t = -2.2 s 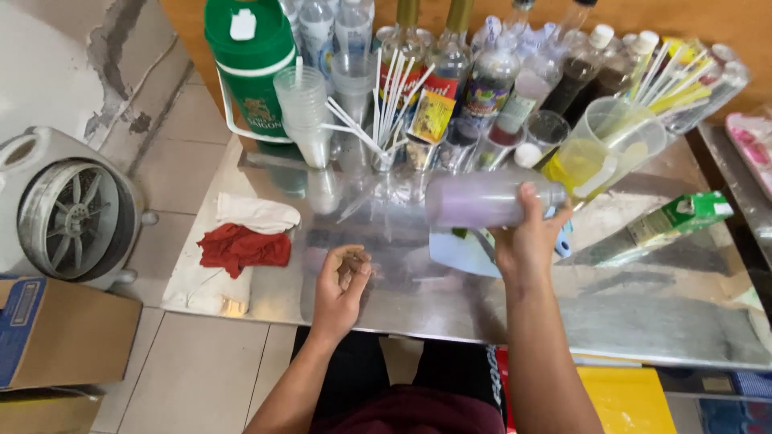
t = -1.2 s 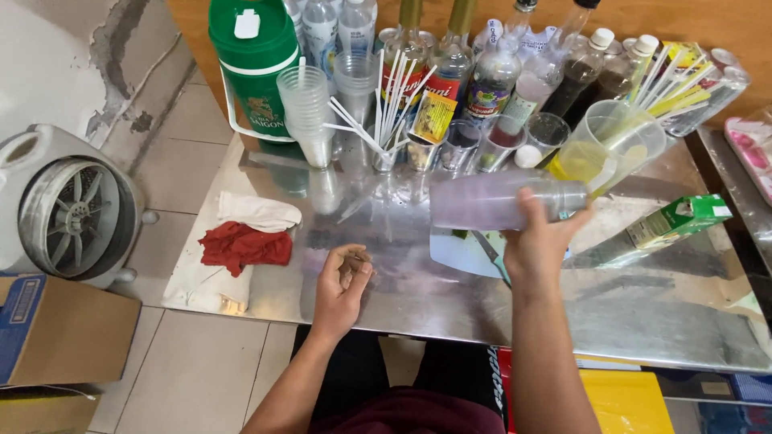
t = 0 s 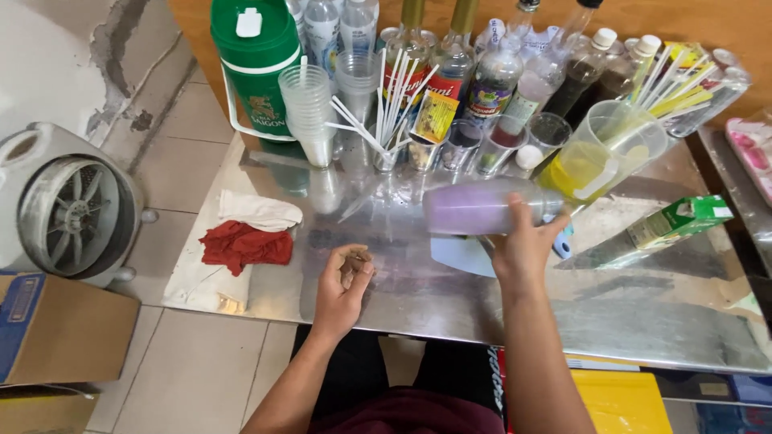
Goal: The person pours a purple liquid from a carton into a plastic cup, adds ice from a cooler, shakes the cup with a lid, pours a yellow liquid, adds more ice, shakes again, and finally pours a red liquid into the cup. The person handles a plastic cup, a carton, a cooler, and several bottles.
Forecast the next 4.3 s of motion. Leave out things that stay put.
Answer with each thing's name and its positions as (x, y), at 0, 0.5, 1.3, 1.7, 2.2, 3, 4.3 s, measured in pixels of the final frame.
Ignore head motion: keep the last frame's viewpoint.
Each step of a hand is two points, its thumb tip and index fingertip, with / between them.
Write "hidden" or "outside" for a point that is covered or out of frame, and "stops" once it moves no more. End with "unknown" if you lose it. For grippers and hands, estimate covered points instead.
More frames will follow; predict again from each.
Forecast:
clear plastic shaker cup with measuring marks: (468, 209) (462, 212) (463, 211) (464, 209) (421, 196) (410, 215) (402, 211)
clear domed shaker strainer lid: (528, 206) (509, 210) (511, 210) (507, 210) (449, 160) (412, 184) (406, 177)
small clear shaker cap: (554, 206) hidden hidden hidden (463, 142) (417, 166) (413, 158)
right hand: (511, 197)/(568, 201) (517, 193)/(538, 205) (522, 195)/(537, 206) (517, 192)/(530, 202) (413, 194)/(463, 123) (413, 181)/(401, 164) (411, 176)/(405, 152)

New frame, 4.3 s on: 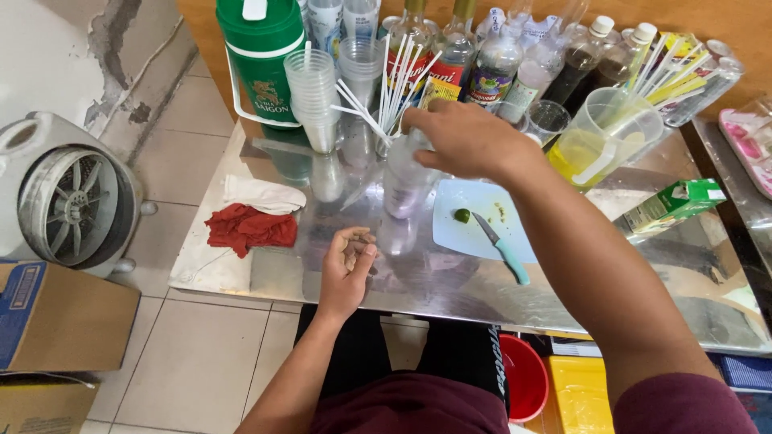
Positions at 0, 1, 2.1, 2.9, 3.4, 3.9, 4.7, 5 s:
clear plastic shaker cup with measuring marks: (407, 187) (410, 184) (486, 186) (527, 211) (462, 237) (502, 232) (450, 242) (448, 245)
clear domed shaker strainer lid: (410, 153) (414, 150) (554, 183) (580, 221) (523, 217) (561, 226) (499, 223) (497, 226)
left hand: (371, 245)/(368, 233) (370, 245)/(368, 234) (372, 251)/(351, 216) (436, 282)/(397, 220) (454, 280)/(406, 207) (401, 263)/(342, 201) (448, 276)/(406, 202) (447, 266)/(407, 193)
right hand: (416, 151)/(409, 129) (422, 142)/(415, 121) (575, 174)/(559, 158) (608, 221)/(598, 204) (554, 212)/(537, 199) (593, 225)/(585, 207) (518, 218)/(508, 204) (528, 226)/(523, 213)

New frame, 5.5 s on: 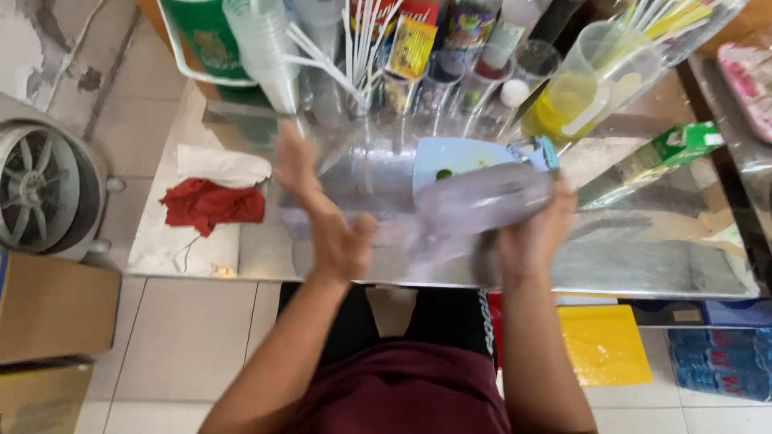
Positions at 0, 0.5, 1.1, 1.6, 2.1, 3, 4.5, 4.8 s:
clear plastic shaker cup with measuring marks: (473, 203) (429, 212) (460, 190) (437, 210) (385, 207) (385, 214) (357, 229) (346, 198)
clear domed shaker strainer lid: (533, 189) (488, 196) (524, 186) (500, 195) (403, 178) (398, 176) (353, 166) (335, 143)
small clear shaker cap: hidden hidden hidden hidden (418, 157) (412, 154) (430, 132) (407, 162)
left hand: (379, 222)/(307, 136) (426, 241)/(383, 148) (373, 203)/(309, 113) (398, 219)/(371, 139) (425, 235)/(372, 152) (410, 255)/(401, 180) (356, 251)/(372, 182) (370, 214)/(345, 158)
right hand: (563, 186)/(557, 173) (517, 184)/(508, 176) (553, 191)/(545, 178) (525, 184)/(517, 187) (375, 173)/(397, 104) (367, 200)/(388, 134) (412, 156)/(425, 128) (405, 183)/(400, 143)

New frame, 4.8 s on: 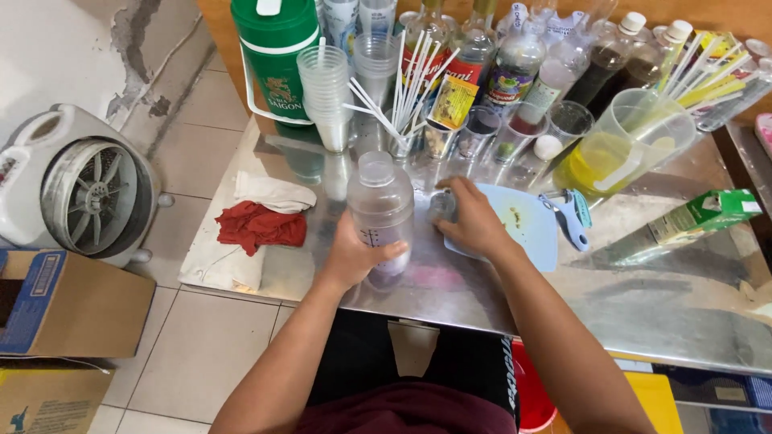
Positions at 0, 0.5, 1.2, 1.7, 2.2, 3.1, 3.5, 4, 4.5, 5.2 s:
clear plastic shaker cup with measuring marks: (384, 235) (410, 232) (428, 271) (412, 260) (406, 249) (379, 226) (382, 231) (380, 230) (385, 240) (410, 252)
clear domed shaker strainer lid: (379, 184) (424, 191) (431, 214) (433, 212) (428, 208) (468, 176) (450, 188) (439, 186) stops
clear plastic pitcher of yellow liquid: (626, 143) (626, 143) (626, 143) (626, 143) (626, 143) (626, 143) (626, 143) (626, 143) (626, 143) (656, 151)
left hand: (405, 252)/(385, 198) (435, 254)/(414, 199) (430, 305)/(456, 241) (427, 295)/(442, 227) (419, 281)/(427, 214) (405, 262)/(381, 207) (408, 266)/(379, 209) (406, 265)/(377, 209) (409, 276)/(380, 220) (433, 290)/(409, 230)
right hand: (439, 225)/(437, 188) (398, 222)/(423, 158) (428, 270)/(398, 193) (414, 252)/(407, 178) (408, 250)/(405, 181) (458, 201)/(487, 164) (444, 214)/(471, 189) (423, 206)/(451, 160) (565, 151)/(635, 158) (740, 169)/(711, 193)

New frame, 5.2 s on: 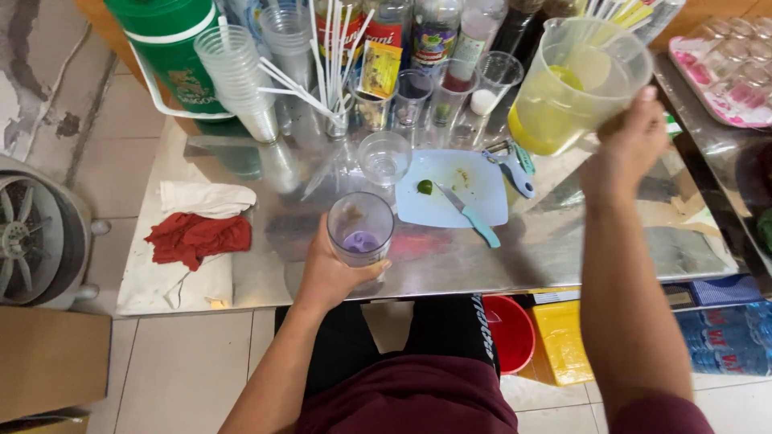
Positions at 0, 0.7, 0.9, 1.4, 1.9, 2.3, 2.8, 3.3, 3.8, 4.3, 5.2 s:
clear plastic shaker cup with measuring marks: (359, 231) (363, 231) (361, 232) (361, 232) (358, 233) (364, 230) (310, 184) (264, 156) (333, 212) (335, 212) (336, 226)
clear domed shaker strainer lid: (384, 158) (384, 158) (384, 158) (384, 158) (384, 158) (384, 158) (384, 158) (384, 158) (384, 158) (378, 159) (324, 189)
clear plastic pitcher of yellow liquid: (577, 87) (440, 181) (434, 173) (432, 175) (437, 169) (460, 191) (581, 102) stops
left hand: (389, 265)/(355, 209) (377, 275)/(341, 216) (376, 275)/(341, 216) (376, 275)/(338, 213) (368, 279)/(331, 208) (375, 273)/(338, 211) (322, 219)/(307, 173) (278, 179)/(258, 127) (355, 244)/(316, 194) (357, 247)/(300, 193) (368, 250)/(311, 186)
right hand: (651, 92)/(629, 120) (497, 125)/(527, 156) (463, 126)/(509, 145) (445, 130)/(498, 143) (455, 116)/(504, 134) (516, 133)/(537, 164) (636, 96)/(636, 120) (611, 114)/(594, 128) (400, 188)/(447, 127) (380, 197)/(380, 124) (308, 199)/(304, 168)

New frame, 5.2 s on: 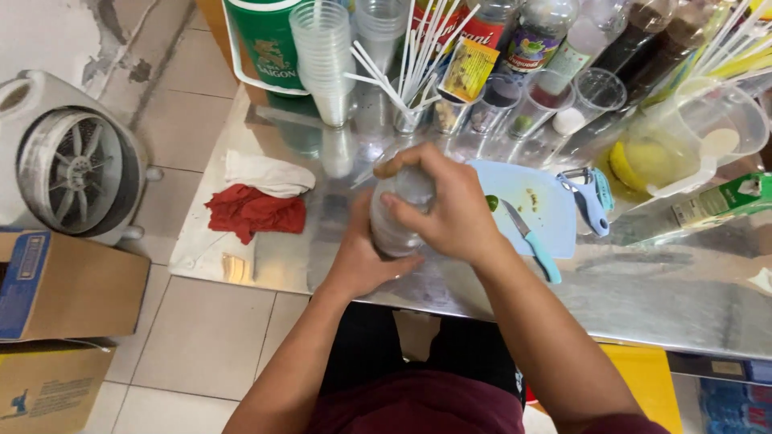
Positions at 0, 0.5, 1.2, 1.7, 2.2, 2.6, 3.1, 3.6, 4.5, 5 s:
clear plastic shaker cup with measuring marks: (396, 229) (397, 226) (391, 229) (558, 163) (493, 195) (489, 204) (504, 176) (517, 178) (453, 210) (440, 186)
clear domed shaker strainer lid: (404, 195) (404, 203) (396, 209) (620, 194) (577, 196) (572, 198) (567, 192) (598, 182) (530, 180) (468, 150)
small clear shaker cap: hidden (454, 144) (397, 194) (507, 195) (599, 195) (589, 194) (606, 187) (622, 181) (545, 162) (470, 123)
left hand: (425, 261)/(377, 182) (422, 237)/(390, 170) (419, 257)/(373, 168) (408, 276)/(334, 192) (420, 277)/(356, 200) (413, 273)/(353, 201) (411, 271)/(355, 202) (410, 270)/(359, 201) (413, 274)/(370, 206) (406, 262)/(369, 205)
right hand: (382, 201)/(386, 168) (425, 145)/(426, 134) (368, 238)/(380, 148) (628, 175)/(651, 209) (552, 175)/(606, 187) (536, 195)/(586, 196) (575, 175)/(577, 181) (595, 163)/(627, 175) (502, 183)/(549, 163) (428, 192)/(471, 111)

